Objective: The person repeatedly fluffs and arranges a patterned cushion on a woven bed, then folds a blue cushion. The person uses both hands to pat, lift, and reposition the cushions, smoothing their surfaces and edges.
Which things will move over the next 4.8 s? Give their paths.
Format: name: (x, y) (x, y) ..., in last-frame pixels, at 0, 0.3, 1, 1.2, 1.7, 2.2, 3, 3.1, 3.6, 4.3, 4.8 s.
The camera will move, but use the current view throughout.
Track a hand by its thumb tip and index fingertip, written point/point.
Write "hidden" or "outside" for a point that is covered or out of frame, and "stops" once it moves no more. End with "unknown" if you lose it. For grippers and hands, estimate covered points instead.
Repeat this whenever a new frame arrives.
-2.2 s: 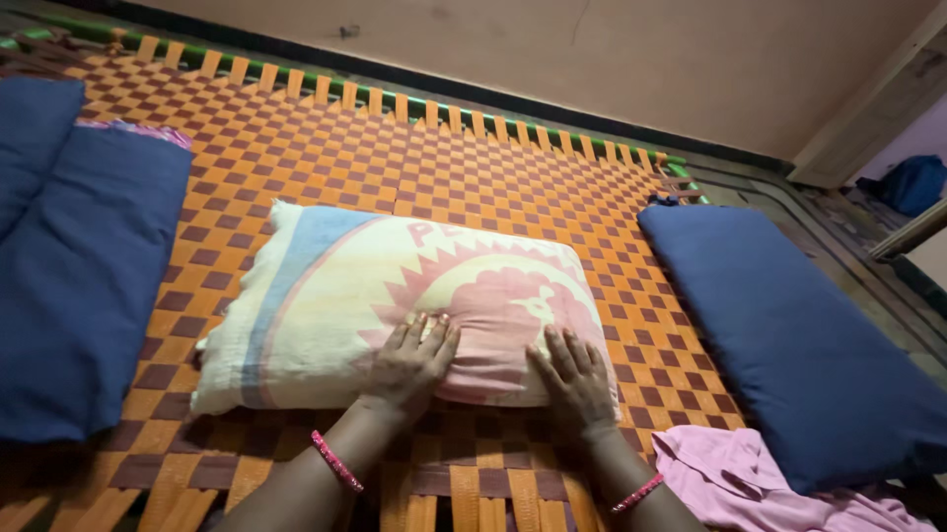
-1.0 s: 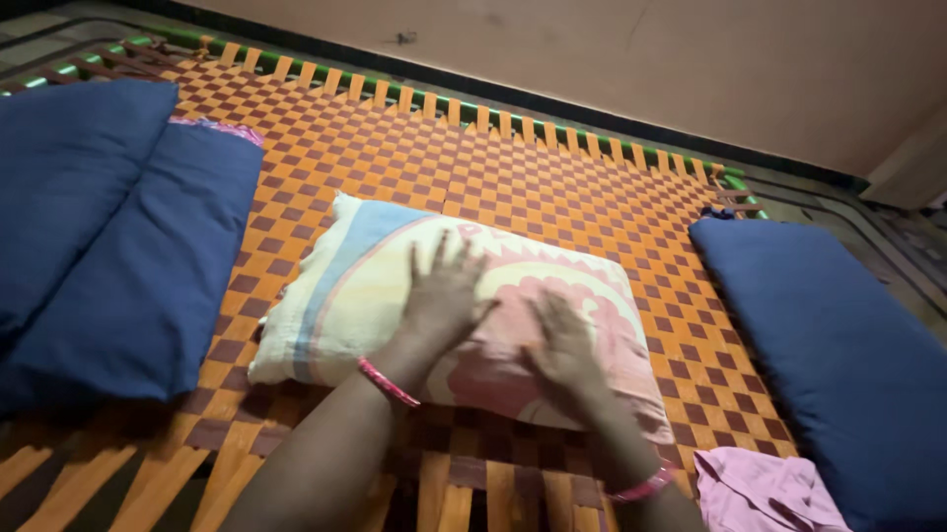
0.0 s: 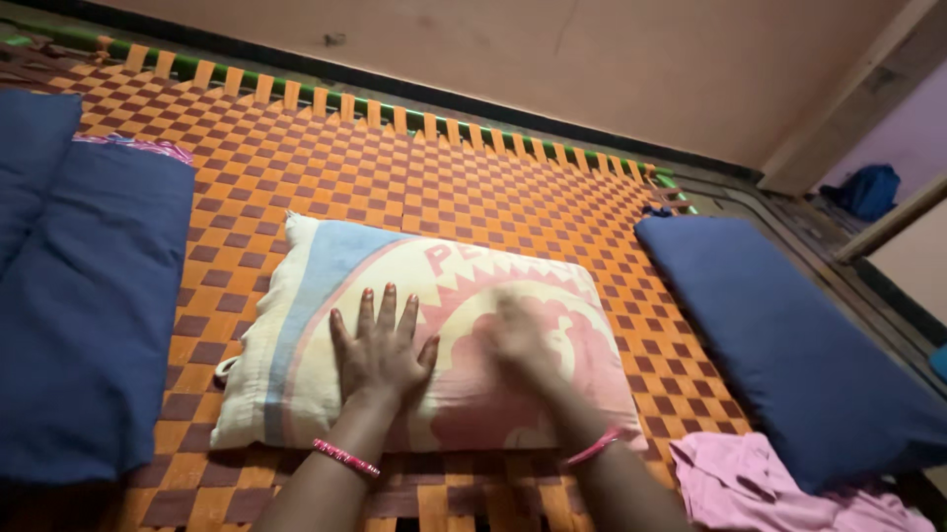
cream cushion with pink peacock print: (436, 340) (436, 341) (471, 347) (500, 319) (515, 328) (542, 371) (520, 363) (513, 356) (527, 359) (524, 350) (515, 344)
left hand: (431, 339)/(410, 298) (434, 343)/(406, 300) (348, 307)/(291, 277) (323, 293)/(295, 271) (297, 264)/(284, 252) (506, 267)/(442, 195) (435, 234)/(375, 230) (380, 212)/(318, 227) (352, 214)/(321, 236) (558, 241)/(495, 207) (589, 281)/(542, 263)
right hand: (474, 321)/(486, 288) (428, 338)/(433, 293) (602, 328)/(610, 337) (658, 326)/(663, 309) (703, 314)/(719, 295) (626, 298)/(644, 236) (497, 316)/(522, 257) (496, 310)/(520, 246) (389, 328)/(423, 264) (564, 310)/(600, 251) (663, 291)/(700, 276)

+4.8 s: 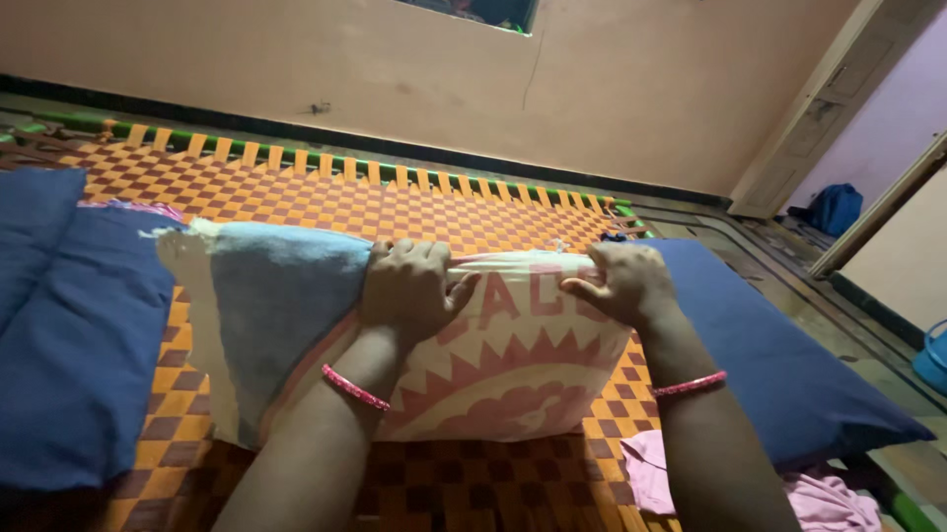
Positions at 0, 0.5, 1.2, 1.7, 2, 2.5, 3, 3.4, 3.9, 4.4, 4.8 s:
cream cushion with pink peacock print: (429, 340) (431, 330) (462, 333) (429, 376) (422, 372) (391, 367) (394, 369) (389, 357) (390, 350) (400, 347) (397, 361)
left hand: (478, 278)/(441, 267) (511, 250)/(462, 255) (261, 340)/(248, 329) (306, 350)/(248, 327) (291, 347)/(253, 324) (379, 418)/(386, 380) (324, 433)/(351, 385) (313, 405)/(334, 372) (249, 403)/(288, 360) (223, 442)/(246, 358) (220, 421)/(248, 370)
right hand: (559, 286)/(595, 272) (613, 304)/(623, 274) (613, 366)/(614, 354) (565, 372)/(578, 373) (538, 375)/(566, 346) (425, 447)/(421, 387) (474, 441)/(454, 400) (504, 417)/(488, 371) (545, 411)/(547, 373) (464, 428)/(450, 367) (302, 401)/(278, 373)

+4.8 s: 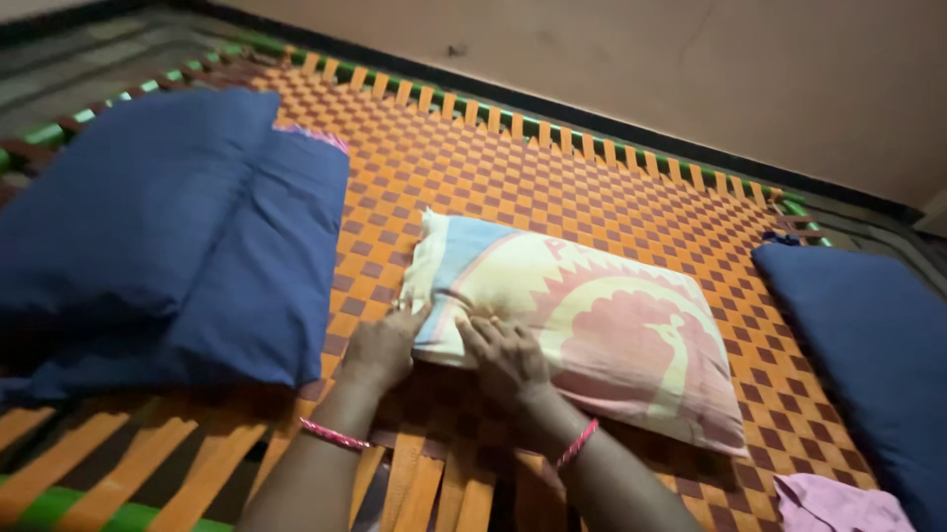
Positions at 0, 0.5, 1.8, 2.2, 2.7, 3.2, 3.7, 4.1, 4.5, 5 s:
cream cushion with pink peacock print: (570, 325) (565, 328) (525, 329) (539, 328) (535, 338) (556, 327) (540, 334) (542, 328) stops
left hand: (402, 341)/(430, 301) (440, 310)/(432, 278) (504, 306)/(479, 269) (505, 312)/(481, 268) (510, 313)/(490, 272) (501, 310)/(483, 264) (507, 309)/(484, 266) (500, 299)/(476, 260) (506, 309)/(482, 263) (497, 304)/(472, 261)
right hand: (479, 342)/(462, 311) (480, 392)/(470, 368) (638, 314)/(660, 293) (504, 351)/(498, 301) (664, 286)/(665, 278) (510, 325)/(493, 283) (632, 284)/(635, 274) (656, 275)/(670, 272) (581, 375)/(603, 319) (643, 315)/(655, 318)

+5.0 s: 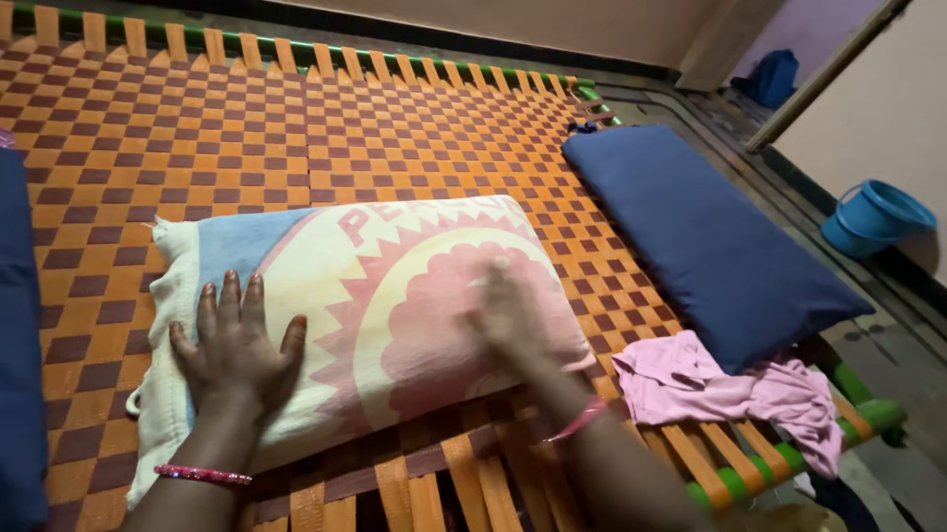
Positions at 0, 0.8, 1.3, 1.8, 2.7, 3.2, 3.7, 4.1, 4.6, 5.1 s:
cream cushion with pink peacock print: (363, 322) (359, 324) (372, 327) (356, 329) (364, 322) (373, 329) (372, 325) (392, 331) (376, 319) (361, 336)
right hand: (468, 283)/(483, 277) (517, 236)/(524, 256) (309, 353)/(303, 289) (489, 237)/(514, 227) (550, 314)/(555, 301) (387, 316)/(382, 278) (423, 268)/(427, 238) (306, 312)/(272, 293) (373, 214)/(379, 195) (414, 239)/(409, 226)

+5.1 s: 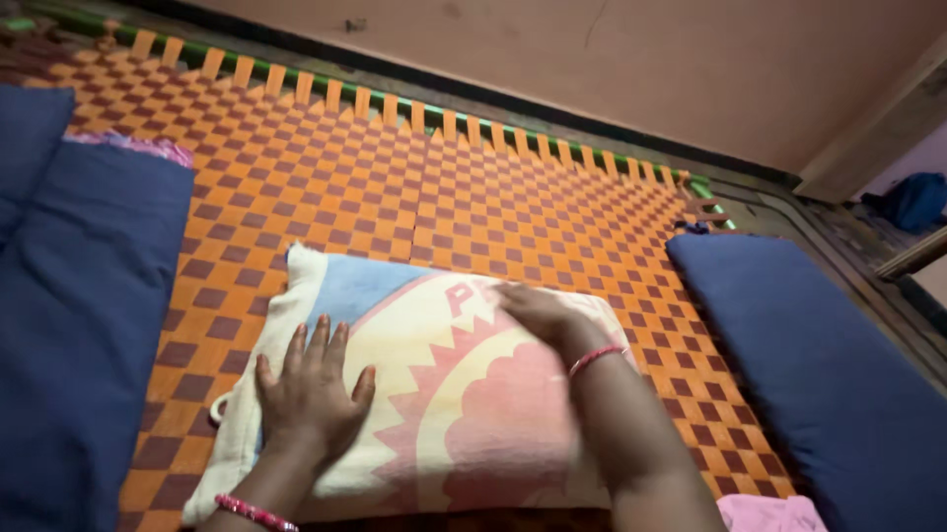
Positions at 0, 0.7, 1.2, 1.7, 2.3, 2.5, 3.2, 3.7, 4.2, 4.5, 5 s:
cream cushion with pink peacock print: (426, 392) (440, 392) (430, 384) (441, 388) (526, 418) (572, 380) (539, 407) (533, 482) (558, 459) (546, 428) (518, 419)
left hand: (368, 371)/(338, 322) (366, 367)/(335, 319) (369, 368)/(338, 319) (439, 474)/(447, 406) (468, 414)/(466, 374) (480, 288)/(450, 226) (365, 266)/(304, 250) (407, 340)/(363, 278) (611, 356)/(542, 321) (625, 344)/(560, 328) (742, 395)/(683, 355)
right hand: (494, 301)/(490, 286) (480, 351)/(473, 326) (573, 380)/(587, 350) (591, 487)/(617, 421) (711, 409)/(702, 357) (745, 338)/(739, 295) (504, 343)/(540, 279) (375, 388)/(429, 313) (577, 413)/(619, 365) (699, 407)/(734, 339) (753, 366)/(785, 317)

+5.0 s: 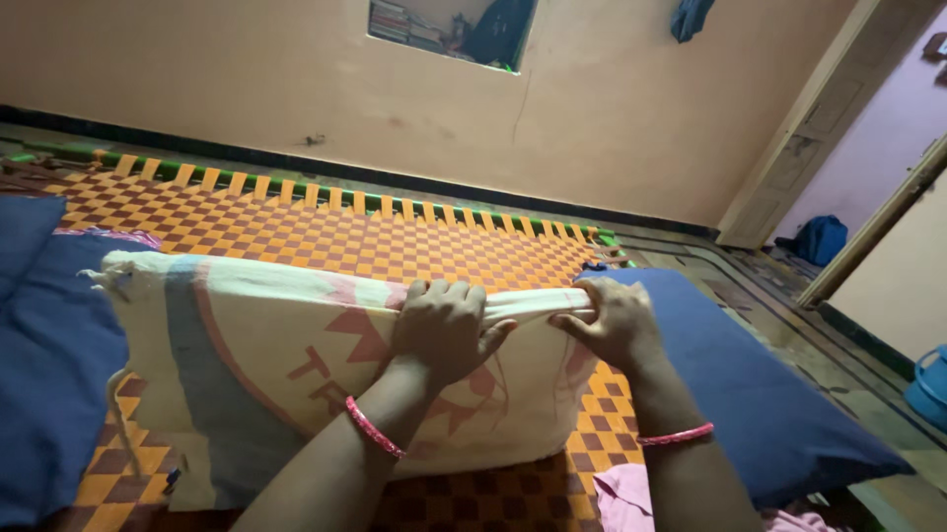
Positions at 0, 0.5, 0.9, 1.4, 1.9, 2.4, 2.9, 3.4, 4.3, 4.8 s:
cream cushion with pink peacock print: (363, 372) (368, 382) (372, 388) (395, 387) (367, 383) (369, 381) (363, 376) (381, 374) (380, 374) (367, 374)
left hand: (513, 329)/(474, 308) (445, 339)/(393, 310) (294, 308)/(248, 284) (249, 257)/(215, 272) (354, 301)/(314, 302) (489, 333)/(446, 303) (403, 363)/(375, 303) (302, 294)/(250, 271) (338, 285)/(298, 289) (454, 335)/(410, 299)
right hand: (549, 320)/(574, 284) (524, 347)/(534, 283) (430, 354)/(435, 293) (348, 351)/(364, 303) (466, 364)/(473, 294) (505, 352)/(513, 292) (524, 357)/(541, 306) (431, 348)/(445, 280) (444, 338)/(455, 272) (496, 344)/(515, 276)

